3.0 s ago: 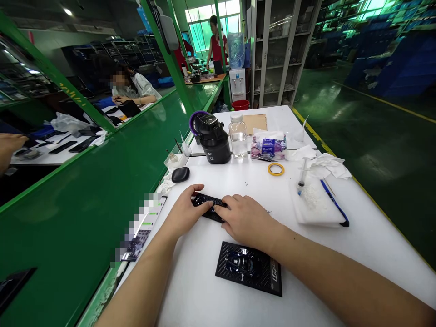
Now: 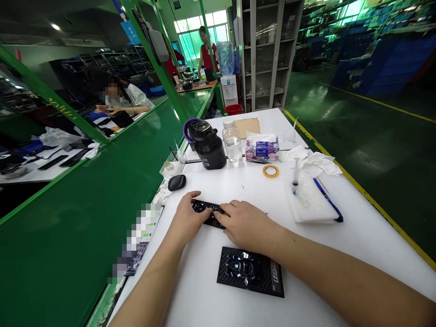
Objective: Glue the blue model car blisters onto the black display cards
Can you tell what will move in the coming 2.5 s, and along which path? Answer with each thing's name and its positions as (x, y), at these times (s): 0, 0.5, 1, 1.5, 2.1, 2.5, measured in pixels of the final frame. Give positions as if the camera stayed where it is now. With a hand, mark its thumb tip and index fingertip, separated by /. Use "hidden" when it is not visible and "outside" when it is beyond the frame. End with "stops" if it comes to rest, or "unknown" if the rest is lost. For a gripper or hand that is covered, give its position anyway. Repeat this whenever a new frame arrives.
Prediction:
left hand: (210, 207)/(200, 193) (208, 207)/(202, 194) (204, 225)/(206, 194) (207, 211)/(205, 196) stops

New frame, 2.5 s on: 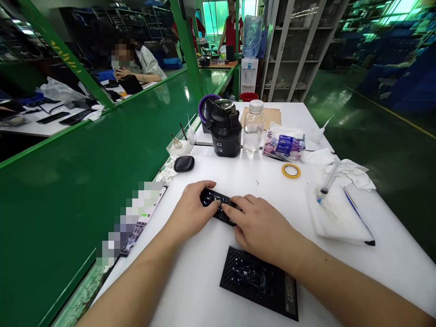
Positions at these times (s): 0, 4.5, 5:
clear glue syringe: (328, 183) outside outside
black display card with blue model car: hidden (318, 229) (243, 267)
left hand: (217, 199)/(215, 184) (303, 237)/(320, 189) unknown
right hand: (238, 225)/(223, 208) outside (359, 172)/(366, 191)

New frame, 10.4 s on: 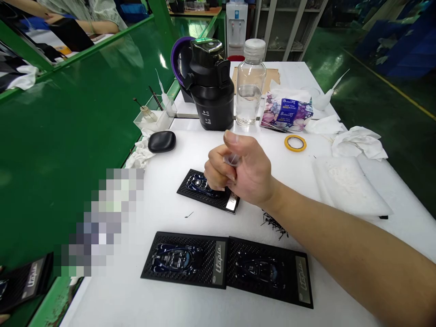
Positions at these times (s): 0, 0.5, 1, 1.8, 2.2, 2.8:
clear glue syringe: (230, 161) (207, 206) outside hidden hidden hidden
black display card with blue model car: hidden hidden (297, 206) (384, 266) (379, 267) (361, 253)
right hand: (223, 121)/(238, 176) (146, 260)/(221, 211) outside unknown

